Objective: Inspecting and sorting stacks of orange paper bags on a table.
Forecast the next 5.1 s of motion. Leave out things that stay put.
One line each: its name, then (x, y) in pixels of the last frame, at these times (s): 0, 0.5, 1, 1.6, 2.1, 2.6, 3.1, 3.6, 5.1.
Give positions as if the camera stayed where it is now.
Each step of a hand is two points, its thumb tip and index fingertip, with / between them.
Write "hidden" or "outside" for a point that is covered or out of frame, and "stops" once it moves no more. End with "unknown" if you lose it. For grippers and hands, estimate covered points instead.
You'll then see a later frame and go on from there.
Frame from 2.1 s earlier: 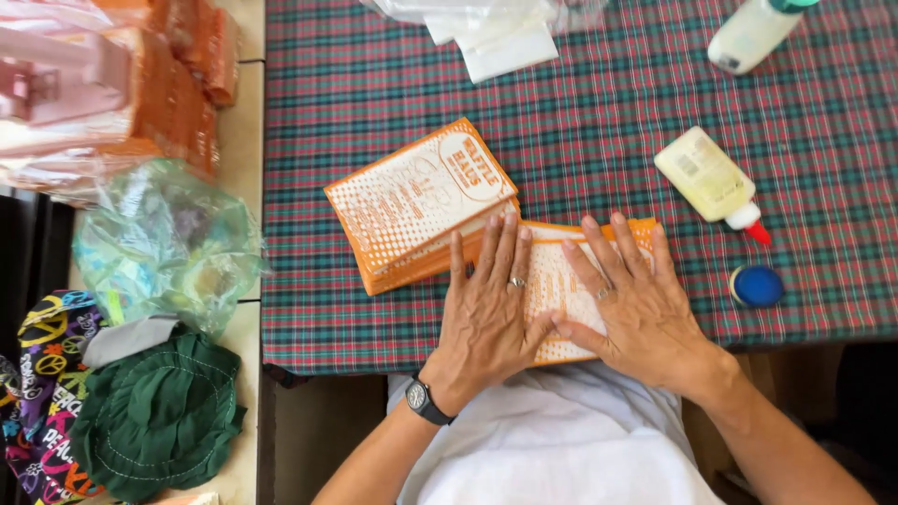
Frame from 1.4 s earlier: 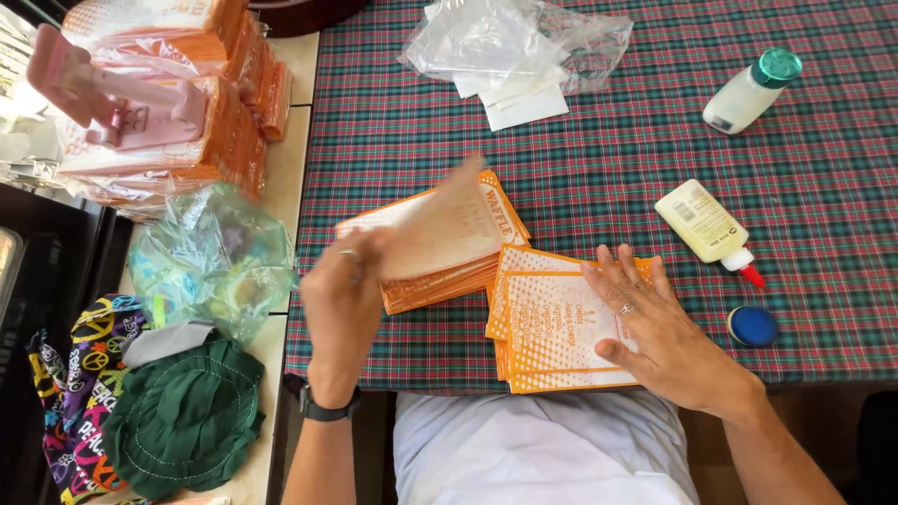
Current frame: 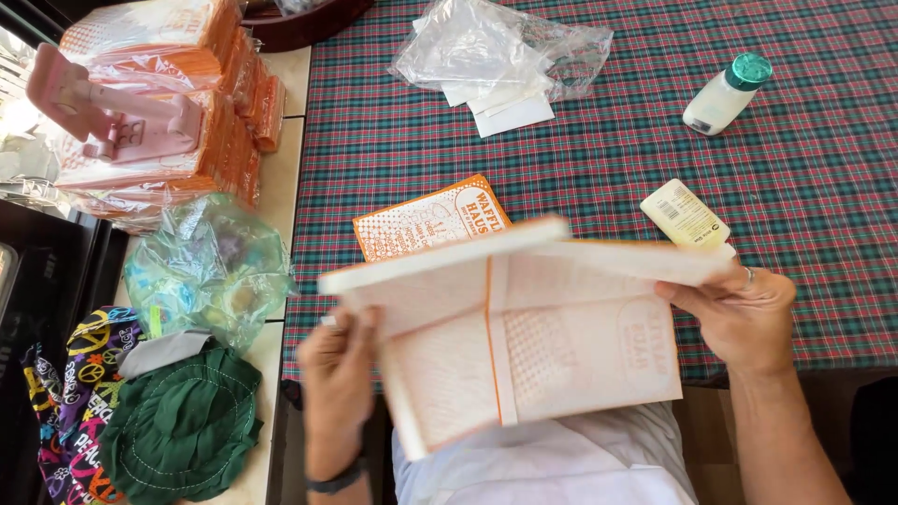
bunch of orange paper bags: (442, 330) (522, 363) (428, 344) (544, 357) (542, 354) (352, 323) (552, 357) (349, 310) (561, 361)
orange paper bag: (589, 330) (624, 320) hidden hidden hidden hidden hidden hidden hidden
orange paper bag: hidden hidden (593, 336) (560, 264) hidden hidden hidden hidden hidden
left hand: (371, 317)/(374, 340) (403, 326)/(411, 324) (351, 318)/(358, 327) (451, 326)/(461, 319) (444, 321)/(460, 315) (253, 325)/(263, 334) (446, 322)/(461, 314) (248, 321)/(264, 334) (429, 323)/(443, 320)
right hand: (669, 292)/(669, 269) (644, 318)/(636, 279) (670, 307)/(683, 283) (625, 325)/(645, 298) (623, 327)/(637, 296) (679, 310)/(665, 293) (633, 320)/(652, 291) (678, 306)/(669, 295) (634, 328)/(651, 277)

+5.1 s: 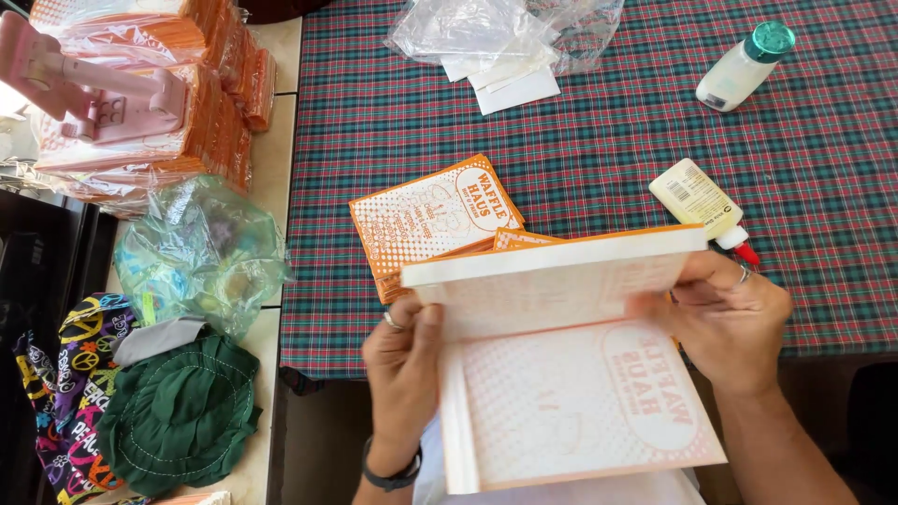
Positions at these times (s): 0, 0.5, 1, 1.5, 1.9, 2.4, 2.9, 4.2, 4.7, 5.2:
bunch of orange paper bags: (564, 348) (412, 302) (530, 291) (587, 295) (577, 301) stops
left hand: (428, 310)/(442, 306) (322, 297)/(332, 300) (384, 254)/(391, 253) (511, 269)/(526, 274) (563, 303)/(567, 248) (565, 341)/(545, 262) (576, 396)/(546, 264) (583, 344)/(572, 264) (560, 330)/(551, 265) (416, 268)/(395, 222)
right hand: (641, 315)/(659, 262) (712, 268)/(704, 257) (733, 269)/(706, 225) (672, 289)/(662, 291) (599, 316)/(583, 255) (567, 341)/(568, 260) (573, 369)/(575, 260) (584, 358)/(569, 265) (575, 326)/(566, 262) (582, 334)/(567, 263)

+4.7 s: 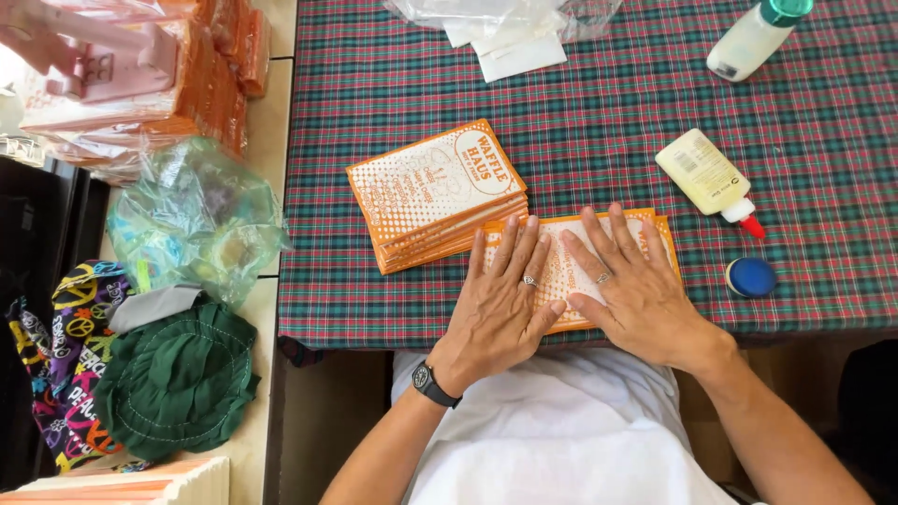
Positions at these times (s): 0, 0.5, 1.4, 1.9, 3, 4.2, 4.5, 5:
bunch of orange paper bags: (436, 184) (433, 184) (597, 287) (384, 264) (332, 275) (372, 283) (553, 308) (353, 269)
left hand: (560, 301)/(552, 235) (415, 238)/(393, 189) (465, 283)/(429, 220) (312, 262)/(309, 258) (253, 275)/(263, 284) (282, 278)/(286, 264) (448, 276)/(460, 257) (271, 269)/(280, 265)
right hand: (575, 299)/(567, 234) (582, 307)/(569, 234) (686, 229)/(719, 204) (678, 234)/(692, 214) (656, 262)/(641, 260) (655, 255)/(644, 253) (627, 269)/(649, 238) (685, 255)/(678, 250)

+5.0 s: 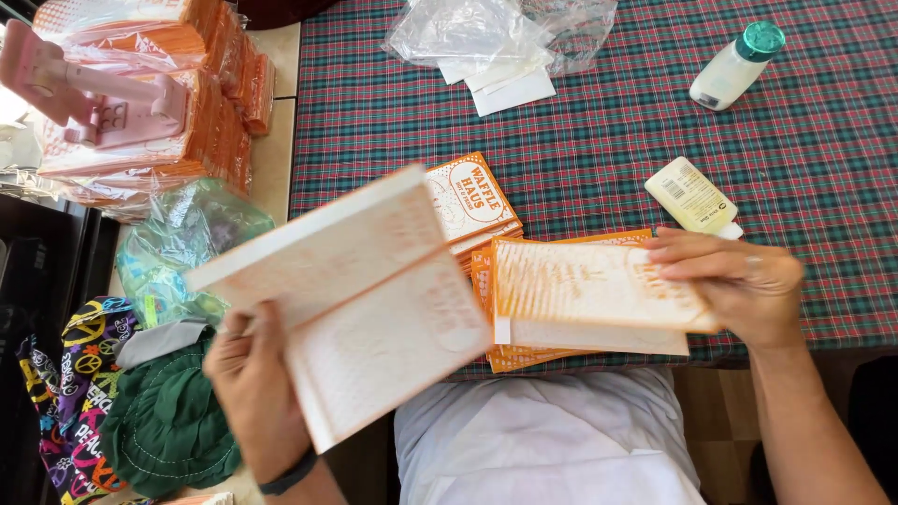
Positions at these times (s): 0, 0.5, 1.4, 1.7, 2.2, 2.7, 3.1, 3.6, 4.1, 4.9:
bunch of orange paper bags: (354, 302) (556, 337) (546, 348) (586, 320) (581, 291) (581, 291) (581, 291) (581, 291) (581, 291) hidden
bunch of orange paper bags: (466, 203) (466, 203) (466, 203) (466, 203) (466, 203) (466, 203) (431, 214) (494, 220) (575, 360) (398, 309)
left hand: (275, 304)/(283, 300) (448, 305)/(456, 300) (421, 305)/(430, 293) (482, 282)/(501, 272) (566, 308)/(555, 245) (563, 325)/(531, 256) (408, 265)/(385, 223) (324, 375)/(324, 318) (430, 329)/(416, 287) (310, 310)/(322, 312)
right hand: (675, 282)/(668, 277) (629, 294)/(647, 268) (658, 309)/(660, 251) (676, 269)/(693, 255) (609, 294)/(598, 237) (560, 329)/(563, 252) (570, 332)/(577, 247) (654, 255)/(658, 170) (666, 316)/(692, 286) (661, 276)/(668, 255)

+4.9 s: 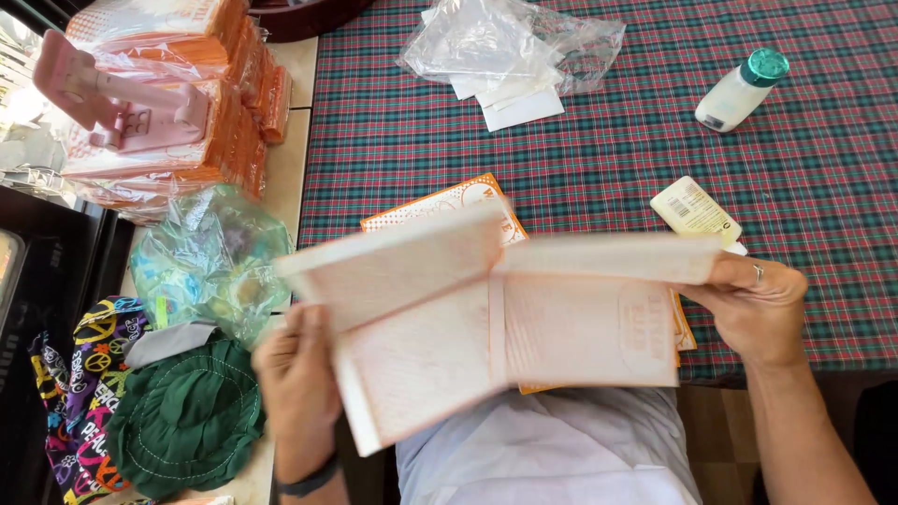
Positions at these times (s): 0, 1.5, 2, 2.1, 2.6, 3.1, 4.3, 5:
bunch of orange paper bags: (407, 316) (531, 357) (559, 339) (546, 340) (444, 342) (553, 345) (350, 325) (281, 278)
left hand: (321, 314)/(333, 317) (414, 311)/(425, 312) (442, 308)/(460, 304) (419, 308)/(434, 312) (332, 316)/(338, 326) (426, 309)/(442, 311) (268, 351)/(245, 335) (234, 316)/(225, 320)
right hand: (668, 291)/(675, 270) (652, 303)/(652, 267) (644, 306)/(656, 281) (657, 299)/(670, 270) (661, 296)/(636, 286) (669, 312)/(681, 276) (654, 290)/(624, 288) (670, 286)/(659, 288)

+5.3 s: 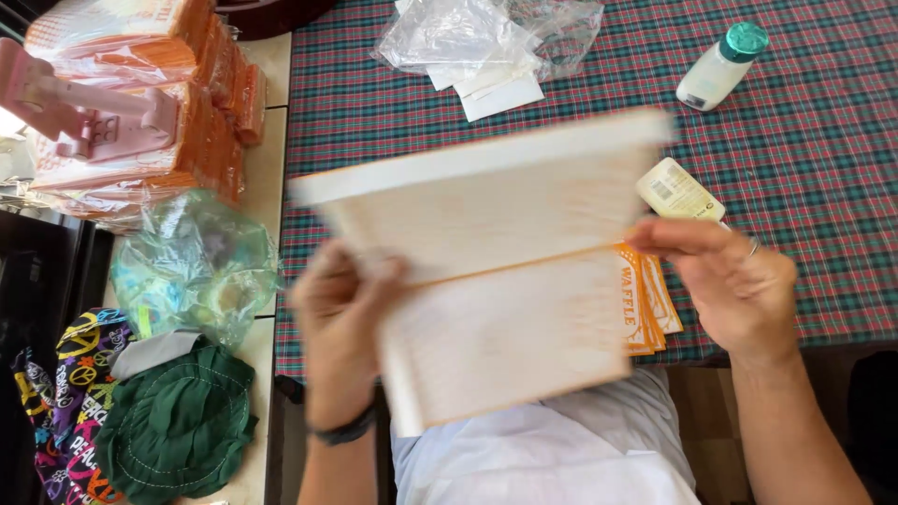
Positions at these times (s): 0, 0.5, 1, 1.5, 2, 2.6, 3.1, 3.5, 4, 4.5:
bunch of orange paper bags: (498, 274) (568, 297) (559, 304) (559, 304) (559, 304) (559, 304) hidden hidden hidden hidden
bunch of orange paper bags: (414, 223) (414, 223) (414, 223) (414, 223) (424, 225) (469, 305) (529, 322) (395, 323) (524, 333) (379, 323)
left hand: (394, 269)/(378, 268) (470, 270)/(514, 269) (547, 316)/(525, 248) (560, 343)/(530, 254) (407, 281)/(390, 249) (346, 402)/(339, 348) (425, 314)/(439, 304) (321, 312)/(324, 322) (419, 310)/(424, 321) (305, 315)/(301, 346)
right hand: (683, 272)/(659, 242) (654, 273)/(631, 269) (555, 324)/(553, 257) (548, 326)/(547, 259) (556, 334)/(555, 256) (613, 326)/(641, 215) (614, 267)/(631, 241) (645, 262)/(648, 246) (635, 300)/(629, 258) (665, 271)/(673, 259)

